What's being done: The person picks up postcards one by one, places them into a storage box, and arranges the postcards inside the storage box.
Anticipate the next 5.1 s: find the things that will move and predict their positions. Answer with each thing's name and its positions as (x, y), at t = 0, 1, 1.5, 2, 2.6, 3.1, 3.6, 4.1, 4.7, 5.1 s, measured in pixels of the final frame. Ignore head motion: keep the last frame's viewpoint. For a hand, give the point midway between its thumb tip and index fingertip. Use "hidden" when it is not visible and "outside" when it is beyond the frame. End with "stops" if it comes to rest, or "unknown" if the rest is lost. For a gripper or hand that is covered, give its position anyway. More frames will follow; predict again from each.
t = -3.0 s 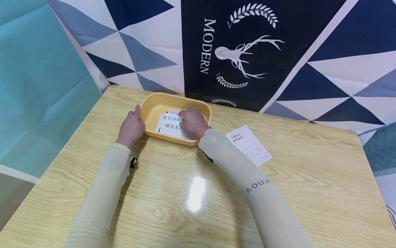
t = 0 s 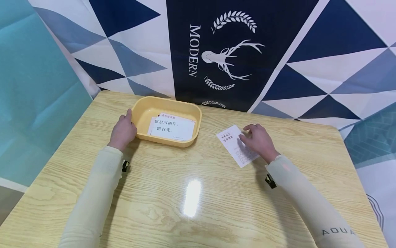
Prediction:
white postcard with red text: (239, 146) (238, 146) (239, 146) (240, 143) (242, 141) (244, 138) (241, 131) (230, 124) (208, 116) (197, 113)
right hand: (249, 133) (246, 141) (246, 142) (250, 133) (255, 130) (256, 127) (253, 120) (242, 112) (217, 104) (205, 99)

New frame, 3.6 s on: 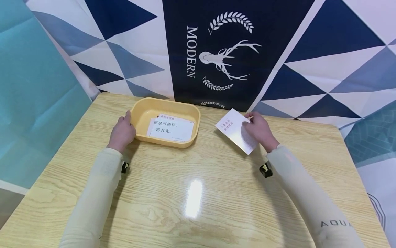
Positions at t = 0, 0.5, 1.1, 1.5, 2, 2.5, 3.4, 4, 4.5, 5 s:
white postcard with red text: (240, 132) (229, 124) (206, 117) (196, 114) (183, 113) (175, 116) (171, 124) (169, 126) (168, 128) (167, 129)
right hand: (252, 120) (240, 112) (215, 104) (204, 100) (191, 99) (182, 102) (179, 111) (177, 114) (177, 116) (175, 117)

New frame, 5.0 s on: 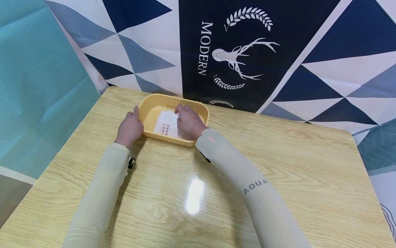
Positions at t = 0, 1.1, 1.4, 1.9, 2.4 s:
right hand: (183, 115) (183, 117) (184, 117) (189, 129) (188, 123)

